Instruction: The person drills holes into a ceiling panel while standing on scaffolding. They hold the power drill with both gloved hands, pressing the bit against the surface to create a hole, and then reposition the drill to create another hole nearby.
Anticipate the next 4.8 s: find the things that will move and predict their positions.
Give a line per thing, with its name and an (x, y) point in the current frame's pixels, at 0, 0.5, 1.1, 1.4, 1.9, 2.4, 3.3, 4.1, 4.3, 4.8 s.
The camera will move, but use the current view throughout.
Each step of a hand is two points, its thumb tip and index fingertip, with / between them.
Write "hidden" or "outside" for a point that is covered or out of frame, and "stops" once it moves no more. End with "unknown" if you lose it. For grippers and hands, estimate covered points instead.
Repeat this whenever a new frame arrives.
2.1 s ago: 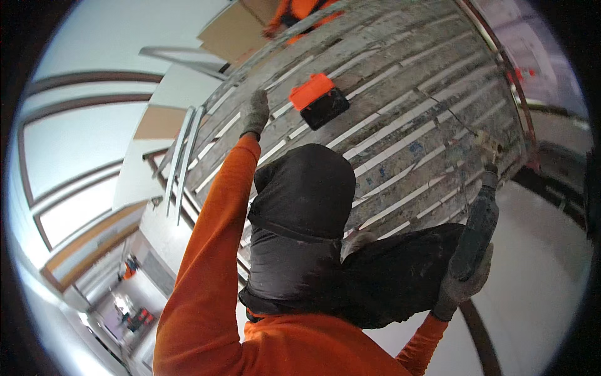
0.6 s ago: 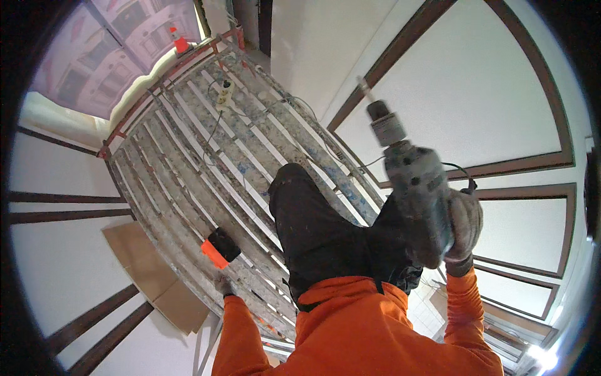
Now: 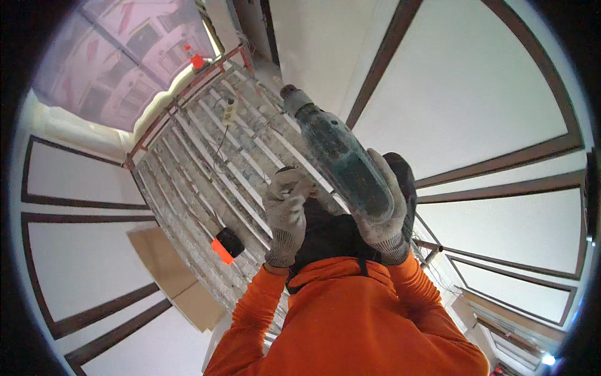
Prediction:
teal corded power drill: (343, 160) (398, 146) (412, 168) (414, 163) (442, 161) (437, 149) (454, 144) hidden hidden hidden
small dark screw: hidden hidden (360, 37) (380, 43) (398, 25) (404, 6) outside hidden hidden hidden
left hand: (302, 186)/(303, 178) (372, 179)/(367, 166) (336, 27)/(340, 10) (367, 16)/(369, 1) outside outside unknown
right hand: (343, 200)/(370, 155) (392, 202)/(419, 148) (408, 220)/(420, 187) (406, 218)/(422, 185) (432, 212)/(451, 165) (428, 196)/(448, 149) (441, 209)/(468, 147) unknown

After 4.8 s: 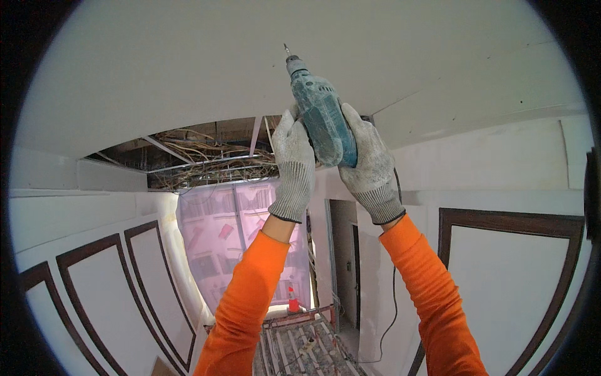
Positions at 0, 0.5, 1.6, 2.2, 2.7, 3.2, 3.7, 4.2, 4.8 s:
teal corded power drill: (321, 115) (335, 75) (327, 68) (320, 57) (320, 54) (318, 52) stops
small dark screw: (285, 46) (300, 6) hidden hidden hidden hidden hidden hidden hidden
left hand: (299, 114)/(307, 103) (304, 74)/(316, 63) (301, 73)/(311, 84) (334, 65)/(326, 91) (329, 60)/(322, 85) (325, 59)/(318, 85) (323, 54)/(315, 85) (323, 54)/(309, 82) (310, 50)/(305, 75)
right hand: (340, 149)/(348, 106) (349, 116)/(362, 67) (343, 109)/(349, 62) (339, 107)/(346, 57) (339, 108)/(345, 53) (340, 105)/(342, 52) (341, 101)/(340, 49) (340, 101)/(341, 51) (339, 99)/(333, 45)

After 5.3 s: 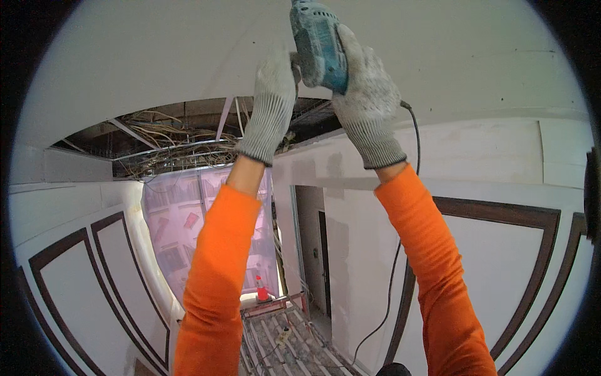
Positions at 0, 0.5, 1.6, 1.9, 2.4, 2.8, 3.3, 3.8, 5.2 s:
teal corded power drill: (318, 44) (347, 330) outside outside outside outside outside (363, 331) (382, 68)
small dark screw: hidden hidden hidden hidden hidden hidden hidden (345, 285) outside
left hand: (281, 45)/(299, 65) (321, 354)/(326, 358) (334, 362)/(342, 360) (331, 363)/(338, 359) (332, 360)/(339, 361) (333, 361)/(340, 359) (336, 356)/(344, 357) (338, 282)/(345, 284) (369, 37)/(361, 42)
right hand: (342, 81)/(345, 28) (361, 342)/(366, 319) outside outside outside outside outside (355, 356)/(376, 329) (374, 116)/(407, 52)

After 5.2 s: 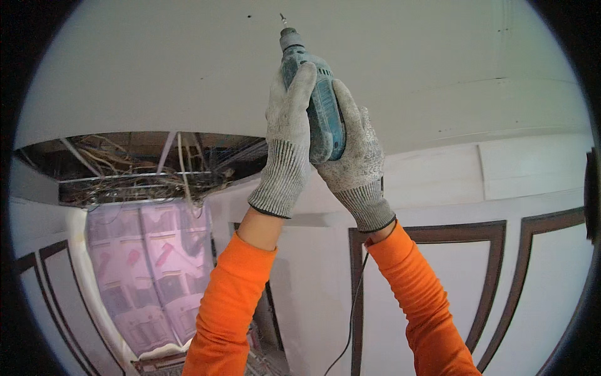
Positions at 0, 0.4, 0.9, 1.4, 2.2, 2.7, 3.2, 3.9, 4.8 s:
teal corded power drill: (316, 100) (391, 74) (444, 51) (444, 44) (446, 35) (448, 31) (447, 22) (444, 14) (462, 39)
small dark screw: (282, 16) outside hidden hidden hidden hidden hidden hidden hidden
left hand: (306, 69)/(299, 74) (394, 39)/(374, 38) (447, 14)/(422, 18) outside/(407, 5) outside/(420, 8) outside/(417, 8) outside outside outside
right hand: (306, 147)/(342, 83) (378, 117)/(415, 62) (425, 94)/(463, 40) (429, 82)/(460, 29) (429, 75)/(463, 20) (429, 70)/(461, 14) (426, 56)/(454, 0) (442, 57)/outside (458, 81)/(484, 26)

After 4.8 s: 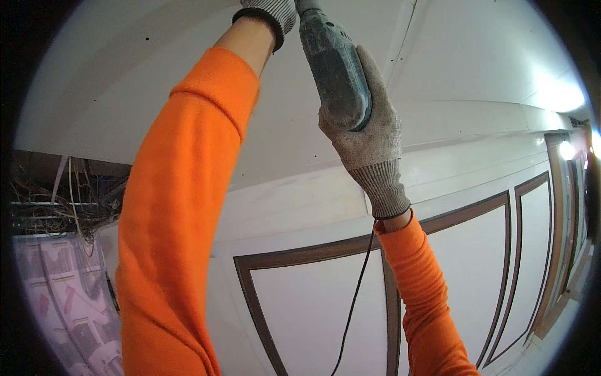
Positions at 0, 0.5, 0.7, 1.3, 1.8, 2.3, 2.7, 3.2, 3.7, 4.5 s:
teal corded power drill: (335, 68) (335, 68) (330, 68) (322, 67) (333, 68) (337, 64) (335, 52) (333, 46) (335, 46) (332, 41)
left hand: outside outside outside outside outside outside outside outside (332, 1)/(327, 18) outside/(326, 11)
right hand: (323, 108)/(363, 54) (321, 110)/(361, 55) (315, 110)/(354, 53) (310, 110)/(350, 52) (321, 110)/(360, 49) (325, 104)/(364, 46) (323, 90)/(361, 35) (321, 87)/(360, 27) (309, 87)/(355, 25) (307, 79)/(347, 21)

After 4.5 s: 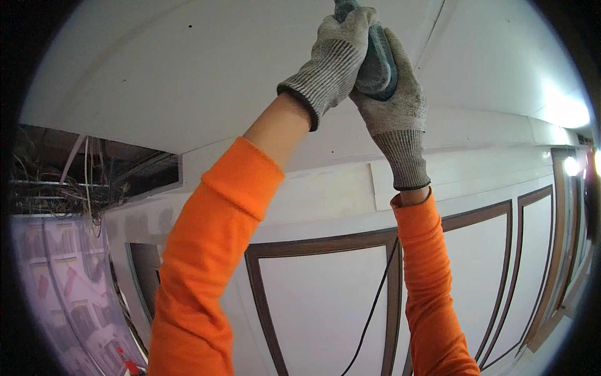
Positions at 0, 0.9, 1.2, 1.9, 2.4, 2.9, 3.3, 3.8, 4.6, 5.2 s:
teal corded power drill: (372, 53) (368, 43) (365, 44) (370, 46) (371, 50) (370, 54) (290, 183) outside outside outside
left hand: (370, 5)/(367, 23) (369, 6)/(350, 23) (369, 9)/(353, 25) outside/(370, 24) outside/(365, 13) outside/(364, 18) (256, 124)/(281, 125) outside outside unknown
right hand: (347, 83)/(387, 37) (346, 75)/(382, 28) (346, 76)/(381, 28) (356, 76)/(387, 26) (358, 75)/(385, 26) (356, 83)/(387, 38) (297, 226)/(312, 166) outside outside outside

